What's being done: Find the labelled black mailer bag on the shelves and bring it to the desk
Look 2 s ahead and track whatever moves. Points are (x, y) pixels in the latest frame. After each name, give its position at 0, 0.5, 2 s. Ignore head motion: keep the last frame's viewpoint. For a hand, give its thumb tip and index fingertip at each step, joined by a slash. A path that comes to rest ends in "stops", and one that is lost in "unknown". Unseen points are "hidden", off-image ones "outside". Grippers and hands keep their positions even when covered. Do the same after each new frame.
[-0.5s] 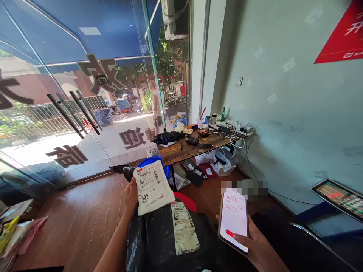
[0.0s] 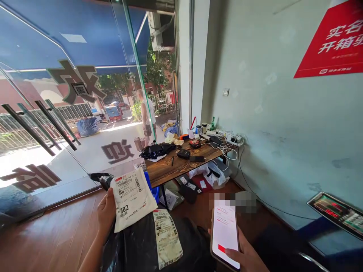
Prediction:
black mailer bag with white labels: (142, 230) (162, 163) (164, 166)
smartphone with lit screen: (225, 233) (213, 166) (201, 156)
left hand: (113, 188)/(120, 189) (150, 137)/(149, 144) (169, 160)/(168, 157)
right hand: (227, 243)/(223, 219) (218, 168)/(208, 164) (204, 155)/(200, 156)

